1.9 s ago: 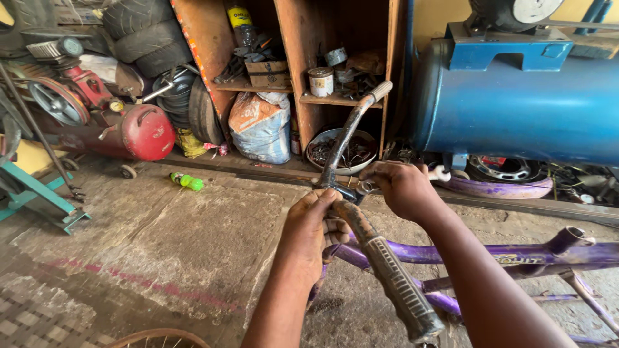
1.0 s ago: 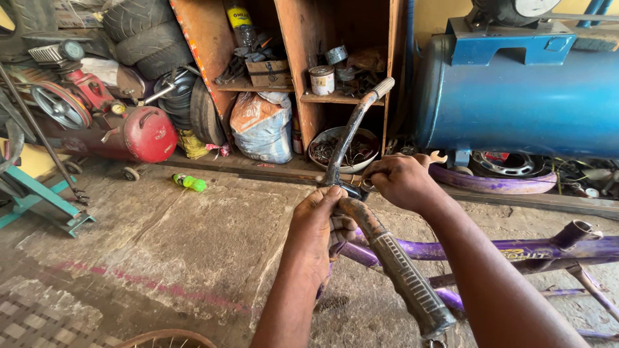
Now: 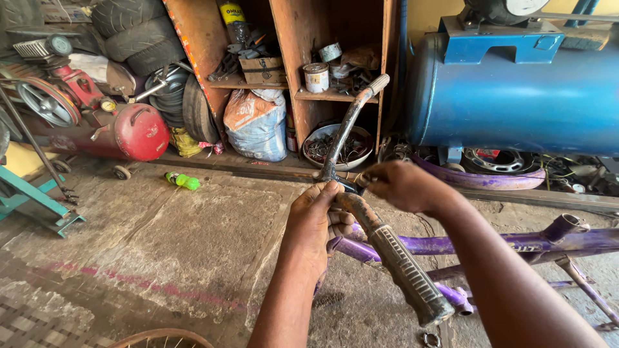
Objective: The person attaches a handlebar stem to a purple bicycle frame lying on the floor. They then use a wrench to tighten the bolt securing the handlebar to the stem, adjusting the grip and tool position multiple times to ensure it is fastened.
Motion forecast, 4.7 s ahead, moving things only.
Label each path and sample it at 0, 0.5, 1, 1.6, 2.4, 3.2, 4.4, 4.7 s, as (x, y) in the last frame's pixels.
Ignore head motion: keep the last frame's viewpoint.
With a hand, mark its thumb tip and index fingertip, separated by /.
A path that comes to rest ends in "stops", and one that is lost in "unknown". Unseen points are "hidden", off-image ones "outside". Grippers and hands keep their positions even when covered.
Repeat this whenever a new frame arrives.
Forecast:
silver combination wrench: (362, 181) (421, 154) (430, 164) (430, 159) (366, 180) (435, 168) (442, 177) (432, 182)
right hand: (369, 182)/(368, 172) (372, 180)/(361, 172) (369, 175)/(361, 166) (369, 172)/(358, 166) (368, 186)/(361, 175) (367, 170)/(363, 163) (367, 176)/(362, 170) (367, 179)/(356, 170)

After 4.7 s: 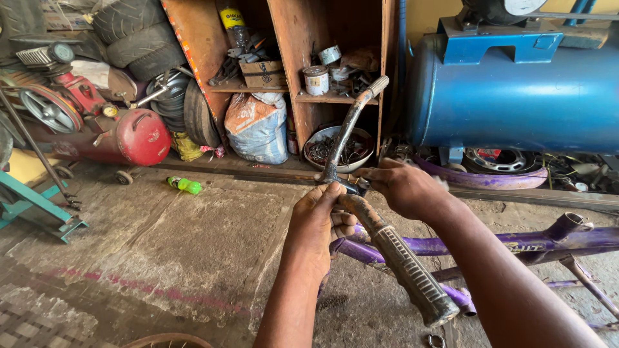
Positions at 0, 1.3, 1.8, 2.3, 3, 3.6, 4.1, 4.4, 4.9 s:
silver combination wrench: (433, 182) (422, 161) (421, 158) (431, 167) (424, 162) (431, 165) (373, 168) (386, 191) (335, 185)
black handlebar with stem and grips: (331, 176) (329, 176) (327, 177) (328, 178) (328, 178) (329, 177) (329, 177) (327, 177) (300, 174)
purple bicycle frame: (513, 245) (513, 245) (513, 245) (513, 245) (513, 245) (513, 245) (513, 245) (513, 245) (416, 248)
left hand: (335, 184)/(343, 194) (336, 183)/(342, 195) (336, 183)/(342, 195) (336, 184)/(343, 195) (336, 184)/(343, 195) (337, 184)/(344, 195) (337, 185)/(343, 195) (336, 181)/(347, 193) (291, 177)/(303, 187)
right hand: (368, 180)/(357, 171) (366, 180)/(354, 171) (369, 179)/(359, 171) (366, 174)/(361, 165) (363, 177)/(356, 169) (367, 179)/(359, 168) (370, 176)/(368, 165) (365, 203)/(366, 194) (327, 217)/(330, 209)

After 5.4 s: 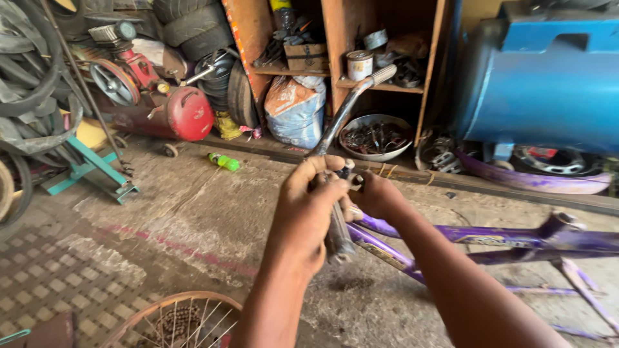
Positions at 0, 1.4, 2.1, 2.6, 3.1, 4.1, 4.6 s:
silver combination wrench: (358, 181) (363, 164) (364, 162) (364, 164) (371, 152) (378, 129) (361, 147)
black handlebar with stem and grips: (317, 157) (320, 157) (323, 156) (322, 159) (345, 149) (329, 152) (331, 154)
purple bicycle frame: (474, 237) (523, 227) (484, 199) (498, 195) outside (529, 144) (599, 162)
left hand: (347, 180)/(343, 165) (324, 203)/(316, 207) (326, 226)/(314, 234) (328, 198)/(326, 214) (364, 177)/(366, 191) (358, 182)/(356, 191) (360, 181)/(360, 193)
right hand: (349, 192)/(360, 186) (346, 175)/(355, 171) (348, 174)/(354, 169) (346, 174)/(358, 169) (363, 166)/(359, 154) (365, 159)/(350, 148) (372, 158)/(366, 153)

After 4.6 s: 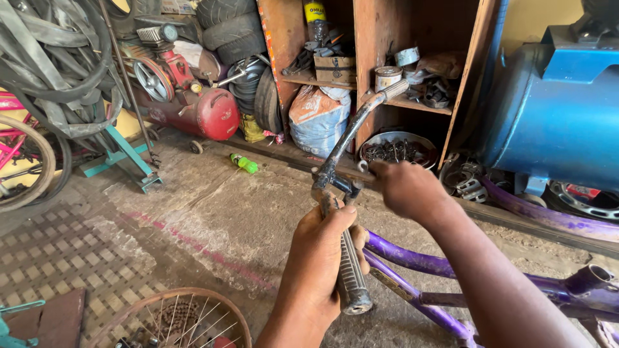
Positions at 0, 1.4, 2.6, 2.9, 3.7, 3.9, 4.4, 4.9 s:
silver combination wrench: (368, 168) (384, 143) (402, 157) (387, 143) (370, 183) (390, 170) (438, 130) (389, 166)
purple bicycle frame: (508, 285) (459, 263) (497, 268) (477, 261) (524, 293) (454, 270) (495, 269) (474, 265)
right hand: (377, 181)/(373, 175) (370, 175)/(357, 161) (380, 176)/(365, 166) (373, 173)/(362, 163) (383, 194)/(374, 181) (391, 173)/(383, 160) (431, 128)/(419, 129) (403, 148)/(395, 149)

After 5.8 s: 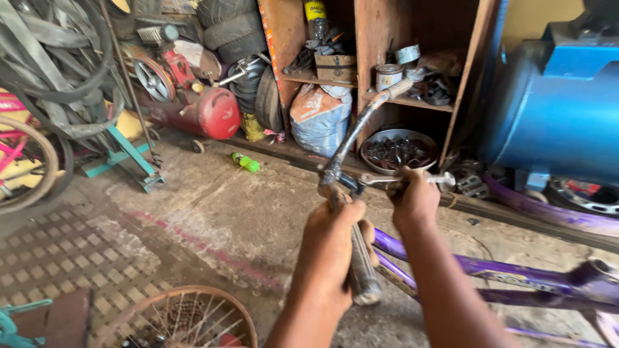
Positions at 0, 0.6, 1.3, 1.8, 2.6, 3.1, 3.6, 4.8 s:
silver combination wrench: (406, 179) (408, 156) (401, 203) (393, 166) (380, 208) (385, 156) (382, 210) (386, 160)
black handlebar with stem and grips: (331, 172) (340, 169) (343, 169) (345, 169) (347, 167) (344, 168) (341, 170) (344, 165)
purple bicycle frame: (474, 270) (486, 263) (476, 257) (475, 256) (484, 256) (469, 248) (473, 257) (464, 251)
right hand: (409, 166)/(410, 172) (409, 143)/(408, 139) (394, 189)/(395, 195) (397, 150)/(391, 154) (371, 187)/(371, 182) (381, 147)/(374, 145) (376, 200)/(379, 197) (395, 149)/(384, 146)

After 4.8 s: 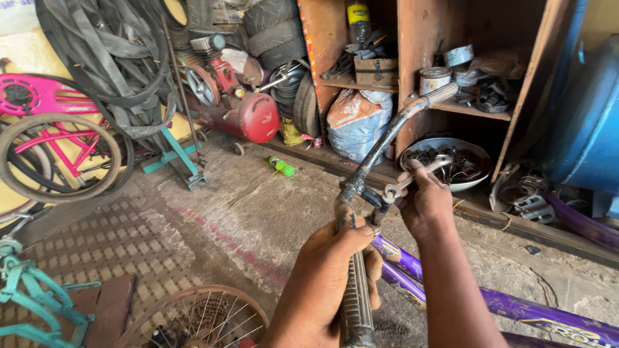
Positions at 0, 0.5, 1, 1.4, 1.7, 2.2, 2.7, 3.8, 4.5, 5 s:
silver combination wrench: (416, 176) (446, 159) (505, 125) outside (456, 156) (416, 177) (401, 238) (421, 231) (421, 183) (389, 239)
black handlebar with stem and grips: (353, 186) (337, 190) (328, 192) (331, 192) (334, 190) (340, 185) (339, 191) (346, 194) (353, 186) (347, 193)
purple bicycle frame: (495, 305) (505, 329) outside (513, 345) (455, 309) (499, 305) (510, 323) (513, 329) (508, 304) (516, 327)
right hand: (427, 163)/(414, 160) (564, 3)/(588, 1) outside outside (457, 135)/(444, 140) (416, 166)/(414, 166) (382, 231)/(386, 233) (418, 217)/(406, 222) (427, 171)/(411, 180) (374, 234)/(378, 227)

